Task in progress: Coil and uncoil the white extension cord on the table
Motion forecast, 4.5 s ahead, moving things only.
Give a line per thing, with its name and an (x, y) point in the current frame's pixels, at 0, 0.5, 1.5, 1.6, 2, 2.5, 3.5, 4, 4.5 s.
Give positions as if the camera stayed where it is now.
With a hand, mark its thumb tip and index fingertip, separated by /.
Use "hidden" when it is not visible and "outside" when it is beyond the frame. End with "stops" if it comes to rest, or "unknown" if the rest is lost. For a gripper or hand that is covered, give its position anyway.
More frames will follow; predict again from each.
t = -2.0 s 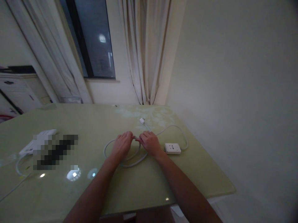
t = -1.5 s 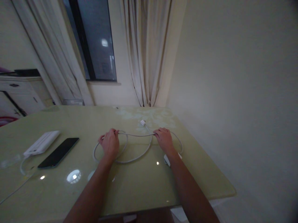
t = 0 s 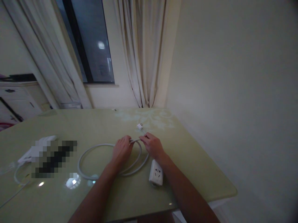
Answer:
white extension cord with socket block and plug: (132, 150) (127, 150) (129, 156) (129, 156) (130, 154) (128, 150) (126, 150) (131, 145) (135, 145)
left hand: (131, 142)/(130, 141) (116, 136)/(114, 135) (131, 142)/(128, 141) (132, 143)/(129, 141) (132, 142)/(131, 136) (123, 135)/(122, 136) (127, 135)/(128, 132) (131, 137)/(131, 129) (131, 142)/(129, 136)
right hand: (142, 140)/(140, 139) (143, 142)/(139, 142) (141, 146)/(137, 146) (141, 147)/(138, 150) (143, 146)/(141, 150) (147, 138)/(145, 134) (136, 143)/(141, 139) (146, 132)/(149, 130) (148, 133)/(152, 133)

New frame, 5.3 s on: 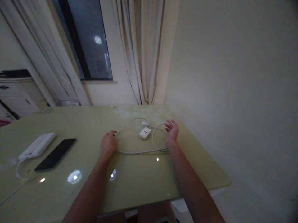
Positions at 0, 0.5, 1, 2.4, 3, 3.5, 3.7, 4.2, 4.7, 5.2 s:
left hand: (113, 139)/(115, 133) (114, 132)/(117, 127) (101, 135)/(99, 131) (104, 136)/(99, 131) (121, 137)/(122, 132) (130, 140)/(134, 137) (134, 141)/(137, 139) (150, 155)/(151, 152) (148, 150)/(148, 150) (145, 147)/(146, 145)
right hand: (172, 123)/(170, 120) (155, 127)/(154, 128) (153, 129)/(152, 128) (152, 133)/(151, 130) (146, 134)/(146, 137) (150, 133)/(150, 128) (152, 132)/(155, 126) (153, 132)/(155, 128) (163, 127)/(163, 123) (159, 132)/(163, 130)

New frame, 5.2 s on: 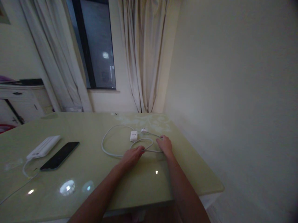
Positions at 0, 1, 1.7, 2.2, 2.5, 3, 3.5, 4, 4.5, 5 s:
left hand: (143, 152)/(144, 151) (149, 166)/(144, 164) (148, 160)/(152, 158) (135, 146)/(136, 143) (134, 146)/(135, 143) (128, 143)/(129, 142) (120, 137)/(120, 141) (108, 137)/(110, 142) (120, 142)/(115, 138) (123, 140)/(121, 138)
right hand: (158, 139)/(161, 137) (157, 134)/(154, 131) (150, 134)/(147, 134) (147, 136)/(152, 144) (153, 132)/(156, 141) (164, 128)/(164, 138) (166, 128)/(165, 137) (157, 131)/(157, 132) (164, 128)/(157, 134) (172, 129)/(163, 133)

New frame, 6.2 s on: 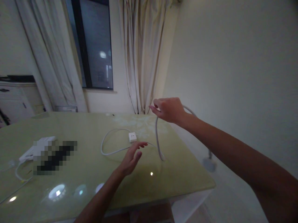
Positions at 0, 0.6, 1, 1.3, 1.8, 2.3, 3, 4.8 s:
white extension cord with socket block and plug: (154, 141) (125, 131) (117, 135) (130, 132) (140, 123) (138, 116) (138, 121) (124, 119)
left hand: (142, 150)/(148, 145) (102, 116)/(105, 121) (92, 124)/(94, 130) (125, 132)/(127, 133) (144, 115)/(145, 120) (138, 112)/(139, 118) (129, 107)/(130, 116) (122, 103)/(124, 110)
right hand: (149, 107)/(157, 109) (143, 122)/(141, 125) (132, 123)/(138, 133) (149, 104)/(143, 117) (155, 103)/(150, 113) (140, 111)/(134, 118) (141, 108)/(138, 113) (121, 125)/(121, 119)

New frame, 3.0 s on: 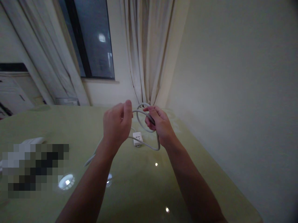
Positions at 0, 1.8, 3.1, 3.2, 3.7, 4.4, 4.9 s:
white extension cord with socket block and plug: (144, 124) (124, 120) (155, 119) (155, 119) (147, 111) (145, 112) (141, 115)
left hand: (131, 103)/(133, 116) (120, 96)/(124, 106) (160, 135)/(151, 139) (159, 133)/(150, 139) (146, 115)/(136, 132) (131, 103)/(134, 107) (120, 99)/(127, 111)
right hand: (149, 104)/(144, 111) (119, 132)/(120, 119) (173, 96)/(168, 99) (172, 97)/(167, 102) (159, 102)/(154, 106) (166, 96)/(164, 114) (160, 103)/(159, 116)

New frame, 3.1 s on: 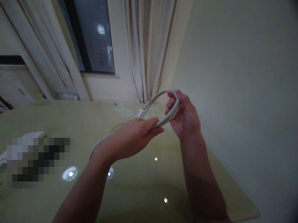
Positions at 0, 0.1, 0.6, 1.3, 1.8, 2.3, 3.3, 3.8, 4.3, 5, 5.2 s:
white extension cord with socket block and plug: (157, 114) (157, 113) (148, 105) (146, 106) (142, 110) (154, 110) (149, 108) (158, 107) (165, 112) (153, 105) (138, 109)
left hand: (162, 130)/(153, 135) (162, 128)/(152, 134) (148, 109)/(138, 127) (132, 96)/(135, 101) (120, 91)/(128, 105) (136, 108)/(141, 116) (145, 113)/(152, 101) (146, 119)/(152, 117) (162, 135)/(159, 123) (152, 113)/(148, 104) (131, 99)/(131, 95)
right hand: (177, 90)/(171, 93) (175, 90)/(169, 96) (161, 96)/(156, 101) (170, 90)/(166, 109) (163, 97)/(161, 111) (184, 89)/(173, 102) (168, 97)/(164, 105) (164, 102)/(165, 105) (174, 103)/(173, 109) (162, 103)/(160, 109) (147, 107)/(148, 112)

